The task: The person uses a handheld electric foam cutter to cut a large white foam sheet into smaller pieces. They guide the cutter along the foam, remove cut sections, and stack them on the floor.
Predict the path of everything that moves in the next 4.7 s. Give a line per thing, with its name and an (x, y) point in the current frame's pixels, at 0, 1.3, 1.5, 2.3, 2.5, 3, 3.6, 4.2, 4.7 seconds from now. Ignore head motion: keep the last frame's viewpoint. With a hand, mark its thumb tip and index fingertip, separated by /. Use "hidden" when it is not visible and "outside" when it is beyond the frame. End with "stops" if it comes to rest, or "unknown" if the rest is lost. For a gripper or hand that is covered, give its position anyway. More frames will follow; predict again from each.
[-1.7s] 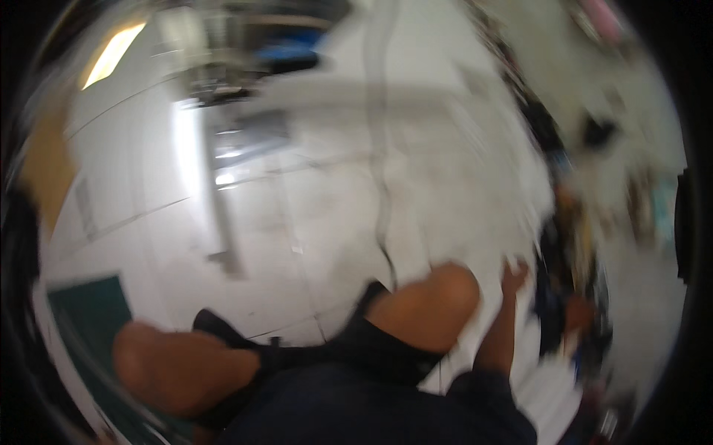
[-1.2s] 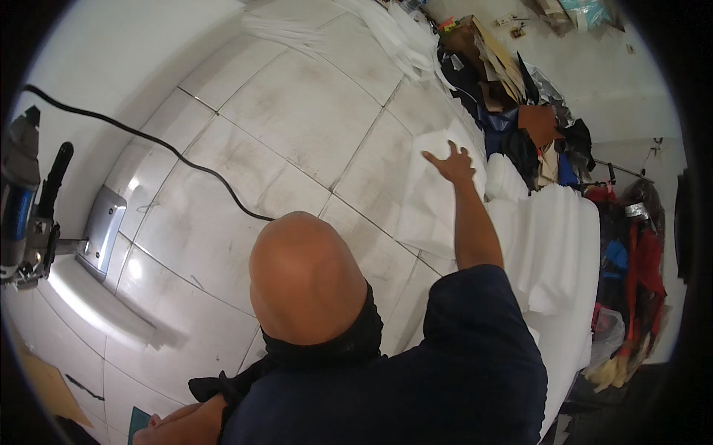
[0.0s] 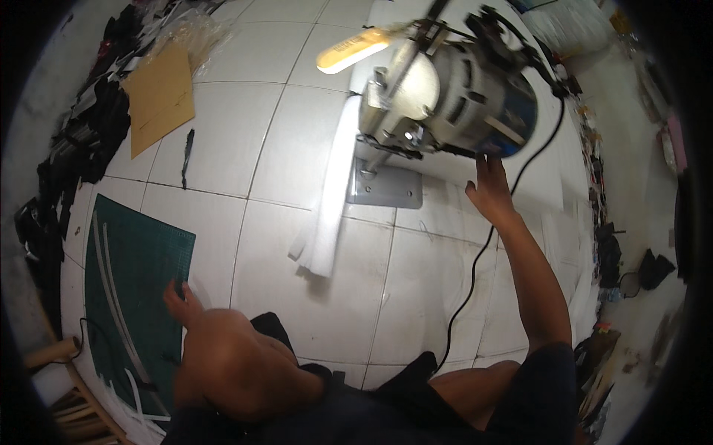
electric foam cutter with blue label: (451, 100) (463, 159) (465, 167) (462, 168) (452, 185) (426, 182) (419, 130) (425, 157) (427, 162)
left hand: (183, 286)/(176, 280) (213, 30)/(216, 20) (247, 69)/(250, 59) (356, 76)/(352, 86) (361, 77)/(355, 92) (366, 83)/(364, 94) (365, 83)/(357, 92) (368, 83)/(359, 91) (370, 84)/(365, 90)
right hand: (475, 184)/(482, 152) (428, 210)/(448, 197) (436, 214)/(458, 200) (406, 254)/(432, 238) (392, 260)/(415, 254) (361, 251)/(373, 250) (361, 212)/(379, 208) (356, 238)/(384, 233) (354, 237)/(380, 231)

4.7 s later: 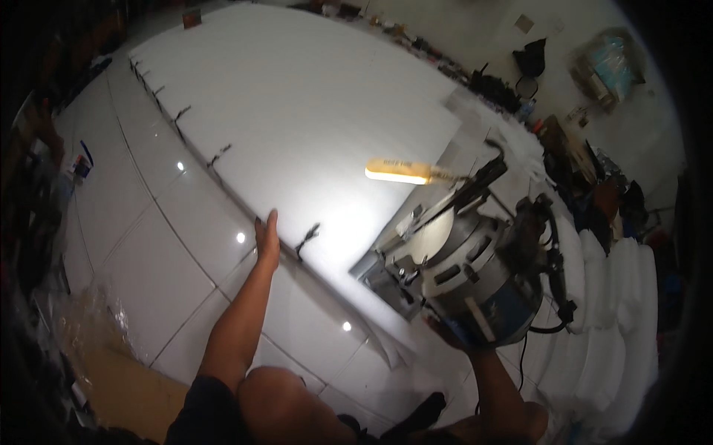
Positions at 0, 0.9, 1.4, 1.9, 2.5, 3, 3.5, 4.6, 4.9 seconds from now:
electric foam cutter with blue label: (468, 267) (470, 261) (470, 256) (468, 252) (436, 232) (420, 210) (400, 188) (413, 190) (402, 180)
long layered white foam strip: (365, 311) (365, 311) (365, 311) (365, 311) (365, 311) (365, 311) (365, 311) (338, 298) (335, 293)
left hand: (272, 211)/(262, 213) (281, 205)/(238, 200) (287, 207)/(274, 186) (289, 205)/(276, 186) (289, 204)/(273, 181) (271, 184)/(256, 164) (272, 180)/(261, 164) (371, 303)/(337, 297) (379, 293)/(336, 300)
right hand: (433, 324)/(438, 303) (424, 327)/(427, 306) (423, 322)/(425, 297) (412, 312)/(420, 299) (384, 298)/(398, 273) (371, 285)/(381, 264) (357, 266)/(369, 249) (359, 269)/(380, 246) (352, 261)/(375, 238)

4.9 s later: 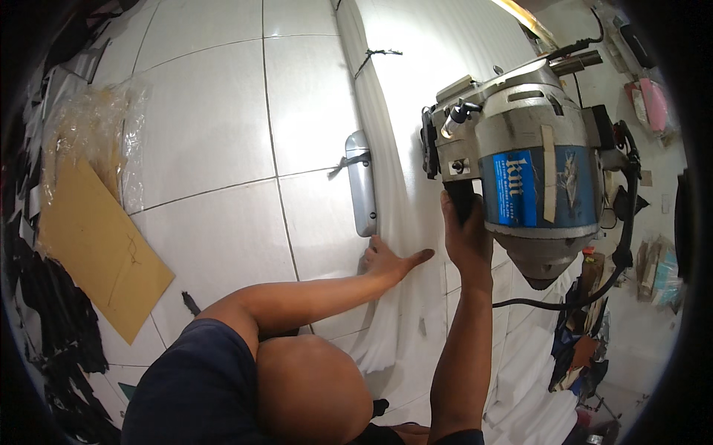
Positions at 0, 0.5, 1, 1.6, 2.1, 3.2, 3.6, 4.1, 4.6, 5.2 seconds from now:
electric foam cutter with blue label: (529, 161) (523, 138) (526, 118) (529, 129) (532, 120) (454, 95) (453, 99) (468, 121) (501, 116) (493, 75)
long layered white foam strip: (399, 228) (401, 230) (398, 234) (398, 234) (398, 234) hidden hidden (408, 250) (387, 232) (377, 212)
black fabric tie: (350, 161) (350, 161) (350, 161) (363, 170) (356, 253) (340, 258) stops
left hand: (431, 255)/(375, 240) (427, 262)/(389, 240) (405, 253)/(384, 245) (358, 177)/(354, 179) (382, 288)/(362, 265) (391, 254)/(391, 241) (386, 258)/(387, 244) (400, 251)/(389, 236) (403, 255)/(383, 243) (402, 259)/(383, 246)
right hand: (443, 205)/(467, 199) (444, 184)/(466, 185) (444, 167)/(467, 173) (445, 172)/(466, 178) (446, 168)/(466, 172) (432, 164)/(432, 161) (433, 167)/(428, 162) (424, 158)/(438, 149) (426, 161)/(448, 162) (419, 126)/(439, 138)

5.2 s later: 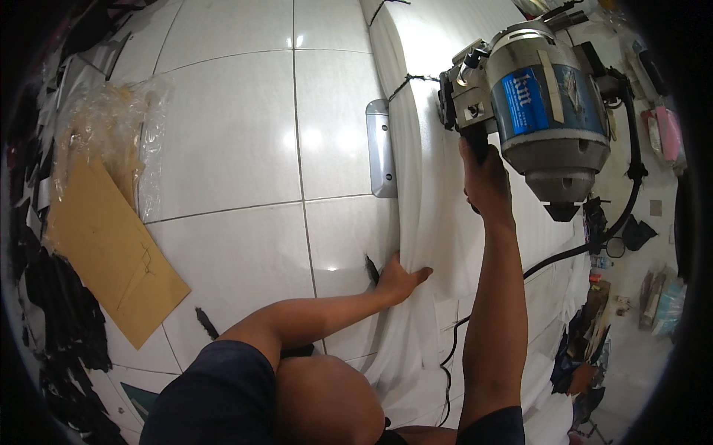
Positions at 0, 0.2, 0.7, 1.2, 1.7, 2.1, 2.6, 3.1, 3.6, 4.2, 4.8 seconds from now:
electric foam cutter with blue label: (537, 100) (532, 83) (526, 60) (509, 32) (495, 5) outside (492, 16) (514, 108) (506, 211) (510, 266) (501, 286)
long layered white foam strip: (418, 228) (414, 225) (414, 225) (414, 217) (412, 207) (414, 202) (408, 206) (362, 223) (294, 185) (339, 133) (339, 133)
black fabric tie: (410, 79) (410, 79) (410, 79) (410, 79) (410, 79) (410, 79) (410, 79) hidden hidden (405, 275) (365, 339)
left hand: (431, 271)/(410, 256) (428, 271)/(410, 256) (426, 272)/(411, 258) (424, 275)/(404, 259) (423, 280)/(403, 262) (422, 281)/(404, 265) (417, 276)/(402, 263) (362, 265)/(348, 249) (291, 204)/(258, 177) (372, 282)/(378, 278) (324, 318)/(322, 307)
right hand: (463, 143)/(478, 155) (461, 129)/(476, 142) (457, 102)/(472, 120) (450, 69)/(459, 94) (437, 46)/(452, 67) (429, 33)/(445, 56) (440, 60)/(449, 75) (456, 169)/(474, 156) (497, 261)/(474, 243) (460, 315)/(475, 294) (459, 335)/(474, 313)

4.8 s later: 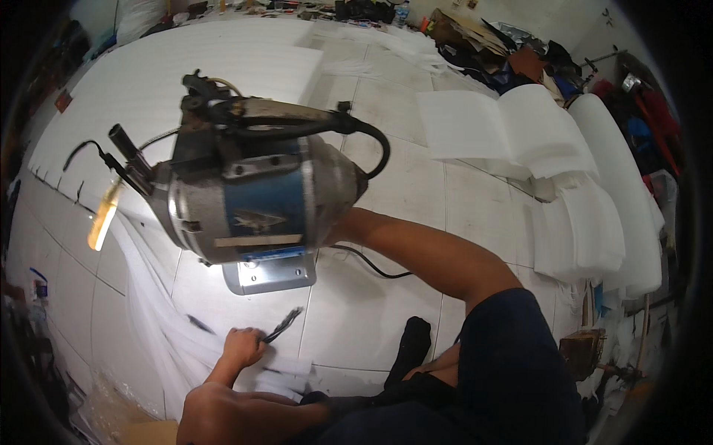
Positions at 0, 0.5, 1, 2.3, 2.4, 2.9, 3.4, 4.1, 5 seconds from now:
electric foam cutter with blue label: (251, 200) (367, 171) (383, 130) (318, 99) (313, 96) (316, 101) (333, 100) (320, 92) (320, 92)
black fabric tie: (283, 325) (210, 353) (215, 358) hidden hidden hidden hidden hidden hidden
left hand: (261, 344)/(257, 341) (202, 372)/(197, 372) (209, 315)/(213, 317) (201, 350)/(196, 352) (191, 323)/(186, 323) (214, 218)/(199, 215) (232, 219)/(211, 215) (210, 223)/(195, 220) (232, 183)/(228, 180)
right hand: (288, 252)/(275, 229) (395, 222)/(386, 196) (397, 195)/(393, 177) (337, 130)/(340, 142) (335, 132)/(340, 144) (339, 140)/(342, 137) (351, 144)/(351, 139) (344, 145)/(341, 141) (465, 178)/(465, 192)

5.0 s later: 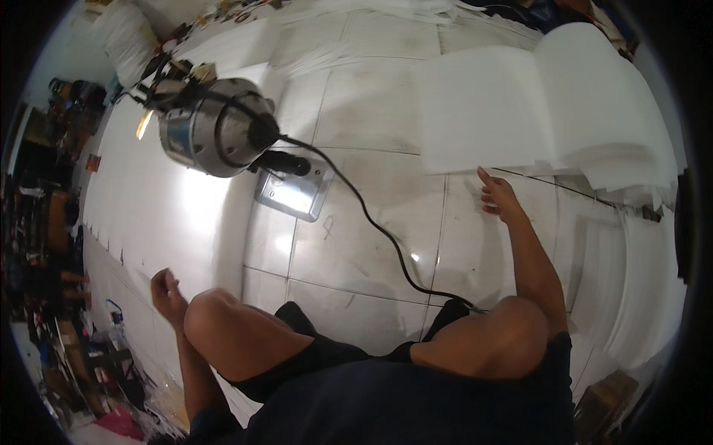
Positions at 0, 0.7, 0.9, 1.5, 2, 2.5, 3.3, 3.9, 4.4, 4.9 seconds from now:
cut rectangular white foam sheets: (485, 111) (502, 93) (553, 89) (624, 100) (625, 96) (619, 97) (637, 92) hidden hidden hidden
left hand: (168, 275)/(166, 270) (303, 307)/(302, 284) (321, 307)/(328, 283) (479, 194)/(469, 175) (603, 128)/(580, 104) (595, 113)/(575, 98) (611, 101)/(591, 92) unknown
right hand: (479, 172)/(485, 184) (507, 146)/(512, 151) (562, 157)/(564, 164) (609, 163)/(608, 172) (615, 174)/(616, 181) (620, 171)/(622, 178) (635, 134)/(643, 154) (666, 137)/(662, 144) unknown

